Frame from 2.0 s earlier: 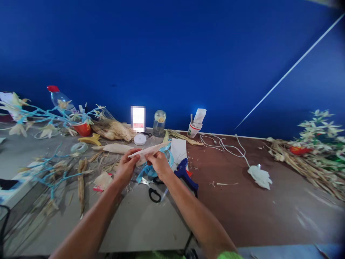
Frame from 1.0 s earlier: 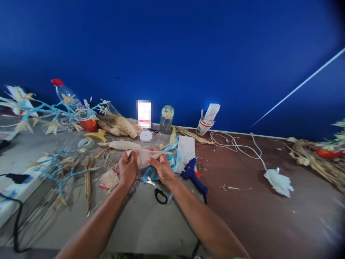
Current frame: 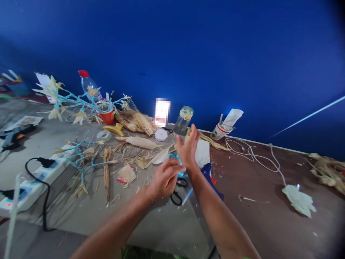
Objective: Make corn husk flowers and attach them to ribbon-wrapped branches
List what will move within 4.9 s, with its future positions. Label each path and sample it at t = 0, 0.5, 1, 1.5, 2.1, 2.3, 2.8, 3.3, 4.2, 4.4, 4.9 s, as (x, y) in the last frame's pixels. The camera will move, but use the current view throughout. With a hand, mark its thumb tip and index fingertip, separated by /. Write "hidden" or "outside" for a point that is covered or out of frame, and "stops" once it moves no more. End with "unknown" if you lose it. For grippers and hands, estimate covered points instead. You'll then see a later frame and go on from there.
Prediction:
small corn husk piece: (127, 173) (124, 173) (157, 144) (174, 158) (174, 158) (179, 156) (176, 153) (187, 152) (203, 149) (202, 149) (205, 148)
loose light blue ribbon: (176, 161) (176, 161) (176, 161) (176, 161) (176, 161) (176, 161) (176, 161) (176, 161) (177, 159) (171, 144) (167, 138)
left hand: (177, 173)/(187, 171) (179, 184)/(188, 182) (164, 162)/(166, 160) (173, 157)/(170, 158) (163, 150)/(162, 155) (163, 151)/(163, 156) (176, 160)/(173, 160) (164, 153)/(165, 150) (167, 152)/(165, 147) (164, 141)/(159, 133) (162, 130)/(160, 131)
right hand: (176, 136)/(185, 127) (124, 174)/(122, 167) (159, 141)/(161, 144) (176, 156)/(176, 159) (180, 157)/(181, 163) (185, 156)/(185, 161) (176, 161)/(177, 157) (188, 155)/(186, 159) (206, 152)/(202, 155) (206, 151)/(201, 154) (208, 150)/(203, 154)

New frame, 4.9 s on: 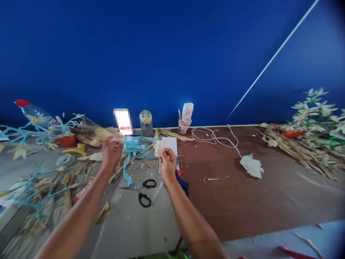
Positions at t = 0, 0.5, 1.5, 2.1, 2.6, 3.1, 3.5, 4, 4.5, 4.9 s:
small corn husk piece: (158, 148) (144, 159) (141, 170) (138, 162) (139, 164) (142, 166) (137, 170) (127, 168) (122, 165) (127, 168)
left hand: (122, 141)/(122, 142) (130, 165)/(128, 158) (107, 164)/(115, 159) (137, 164)/(139, 164) (143, 168)/(139, 170) (140, 163)/(140, 163) (135, 165)/(135, 169) (124, 164)/(126, 167) (118, 163)/(120, 164) (124, 164)/(126, 167)
right hand: (162, 149)/(161, 153) (144, 160)/(148, 161) (143, 172)/(141, 170) (139, 163)/(142, 164) (141, 162)/(142, 166) (144, 160)/(143, 162) (140, 162)/(140, 166) (145, 160)/(143, 163) (135, 179)/(137, 177) (145, 195)/(142, 189)

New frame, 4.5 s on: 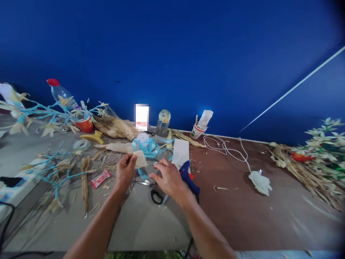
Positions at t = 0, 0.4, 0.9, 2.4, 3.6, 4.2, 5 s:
small corn husk piece: (140, 159) (144, 162) (130, 154) (147, 161) (138, 154) stops
black-handled scissors: (153, 189) (153, 187) (155, 181) (159, 158) (145, 172) stops
left hand: (136, 156)/(138, 158) (142, 158)/(142, 161) (127, 152)/(127, 153) (148, 162)/(147, 162) (140, 156)/(139, 159) stops
right hand: (152, 175)/(153, 172) (158, 192)/(155, 186) (161, 187)/(157, 181) (153, 162)/(157, 155) (141, 179)/(140, 172) stops

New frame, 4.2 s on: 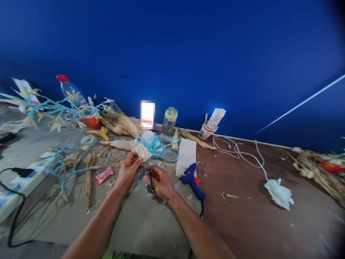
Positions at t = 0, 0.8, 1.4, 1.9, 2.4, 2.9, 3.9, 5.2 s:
small corn husk piece: (142, 153) (143, 153) (143, 154) (142, 153) (142, 154) (142, 154) (143, 158) (156, 169)
black-handled scissors: (149, 172) (149, 173) (149, 173) (149, 173) (148, 173) (148, 173) (157, 165) (165, 157)
left hand: (144, 157)/(142, 155) (143, 158)/(142, 158) (143, 158)/(142, 158) (141, 156)/(140, 158) (141, 156)/(139, 159) (142, 156)/(140, 160) (147, 160)/(145, 164) (155, 173)/(151, 174)
right hand: (144, 178)/(144, 171) (145, 179)/(143, 173) (146, 179)/(143, 174) (146, 179)/(143, 175) (146, 179)/(143, 175) (144, 179)/(143, 174) (150, 170)/(153, 161) (159, 163)/(163, 154)

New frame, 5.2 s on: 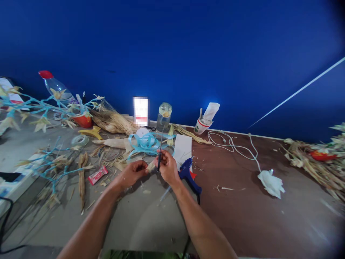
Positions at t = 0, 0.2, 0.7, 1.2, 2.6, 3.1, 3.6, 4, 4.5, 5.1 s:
small corn husk piece: (150, 166) (142, 156) (138, 154) (139, 155) (134, 153) (125, 154) (122, 152) stops
black-handled scissors: (160, 154) (155, 160) (143, 168) (143, 168) (144, 168) (141, 170) (140, 172) (139, 174) stops
left hand: (150, 171)/(146, 171) (144, 160)/(141, 162) (141, 157)/(138, 161) (142, 158)/(139, 161) (134, 155)/(132, 156) (128, 152)/(125, 155) (125, 149)/(123, 153) stops
right hand: (154, 161)/(157, 151) (149, 165)/(152, 156) (141, 175)/(139, 167) (141, 175)/(138, 171) (142, 175)/(140, 170) (140, 178)/(137, 172) (139, 180)/(136, 175) (138, 182)/(135, 177) (135, 184)/(134, 178) (134, 184)/(134, 177)

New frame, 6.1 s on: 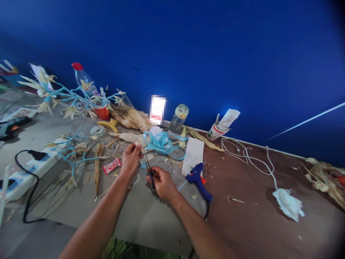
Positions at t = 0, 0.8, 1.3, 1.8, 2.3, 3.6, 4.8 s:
small corn husk piece: (138, 146) (139, 146) (139, 147) (139, 147) (145, 147) (156, 156) (227, 151)
black-handled scissors: (150, 170) (151, 170) (153, 170) (156, 169) (161, 161) (162, 171) (162, 171)
left hand: (143, 143)/(140, 149) (143, 143)/(141, 148) (144, 143)/(141, 149) (144, 145)/(140, 148) (146, 147)/(144, 147) (157, 156)/(154, 160) (187, 154)/(186, 155)
right hand: (146, 178)/(146, 172) (148, 177)/(148, 174) (148, 176)/(149, 171) (150, 172)/(152, 167) (160, 168)/(160, 161) (159, 156)/(159, 159) (228, 153)/(226, 156)

